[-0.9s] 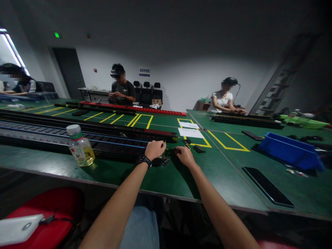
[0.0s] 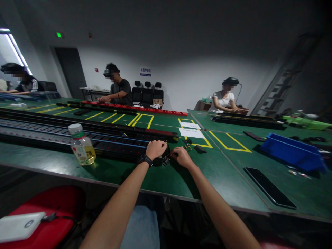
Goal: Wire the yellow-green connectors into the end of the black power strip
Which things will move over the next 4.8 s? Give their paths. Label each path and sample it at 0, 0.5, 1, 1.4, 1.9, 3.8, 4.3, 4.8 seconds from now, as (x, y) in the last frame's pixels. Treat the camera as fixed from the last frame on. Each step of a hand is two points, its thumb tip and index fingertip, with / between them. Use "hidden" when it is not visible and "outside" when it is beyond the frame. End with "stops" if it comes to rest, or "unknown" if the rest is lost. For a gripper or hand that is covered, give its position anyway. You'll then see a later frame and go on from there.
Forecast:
right hand: (172, 155)/(170, 156) (175, 148)/(170, 146) (174, 143)/(168, 145) stops

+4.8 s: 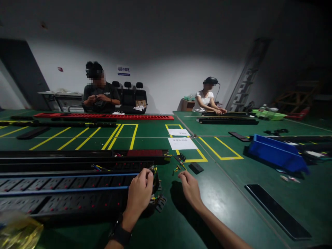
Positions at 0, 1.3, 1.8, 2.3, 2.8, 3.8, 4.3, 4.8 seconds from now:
dark grey plastic end cover: hidden hidden hidden (198, 170) (206, 172) (201, 172) (197, 175) (193, 179)
short yellow-green wire: hidden hidden hidden hidden hidden (174, 175) (159, 177) (157, 169)
left hand: (149, 173)/(152, 177) (153, 180)/(157, 181) (151, 179)/(154, 182) (165, 177)/(167, 179) (179, 169)/(178, 169) (177, 170)/(177, 170) (160, 170)/(160, 172) (156, 175)/(154, 179)
right hand: (182, 174)/(178, 178) (160, 181)/(156, 182) (169, 174)/(174, 181) (197, 156)/(201, 166) (203, 157)/(207, 166) (197, 157)/(202, 166) (191, 160)/(197, 169) (187, 163)/(193, 172)

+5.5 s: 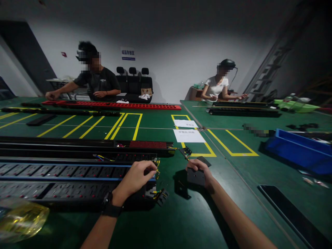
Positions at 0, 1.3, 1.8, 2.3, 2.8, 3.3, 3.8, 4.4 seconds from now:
dark grey plastic end cover: (196, 177) (195, 178) (196, 178) (183, 179) (168, 180) (163, 181) stops
left hand: (155, 171)/(157, 172) (154, 174)/(157, 176) (155, 178)/(162, 177) (149, 174)/(156, 175) stops

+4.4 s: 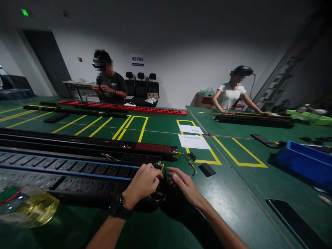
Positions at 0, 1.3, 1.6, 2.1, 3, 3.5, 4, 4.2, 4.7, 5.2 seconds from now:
left hand: (155, 178)/(161, 180) (154, 174)/(161, 176) (155, 170)/(162, 170) (177, 190)/(178, 183) (156, 158)/(157, 159) (158, 160)/(159, 162) (160, 161)/(161, 162) stops
right hand: (173, 174)/(166, 170) (183, 181)/(185, 185) (181, 181)/(181, 183) (175, 185)/(176, 187) (180, 164)/(180, 170) stops

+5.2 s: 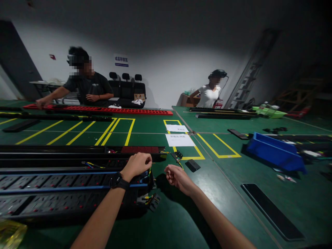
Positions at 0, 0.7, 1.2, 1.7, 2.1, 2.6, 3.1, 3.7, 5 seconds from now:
black plastic end cover: (192, 165) (192, 165) (192, 165) (184, 162) (176, 159) (159, 169) (158, 170) (156, 171) hidden
right hand: (167, 165)/(166, 172) (197, 151)/(192, 154) (199, 156)/(201, 159) unknown

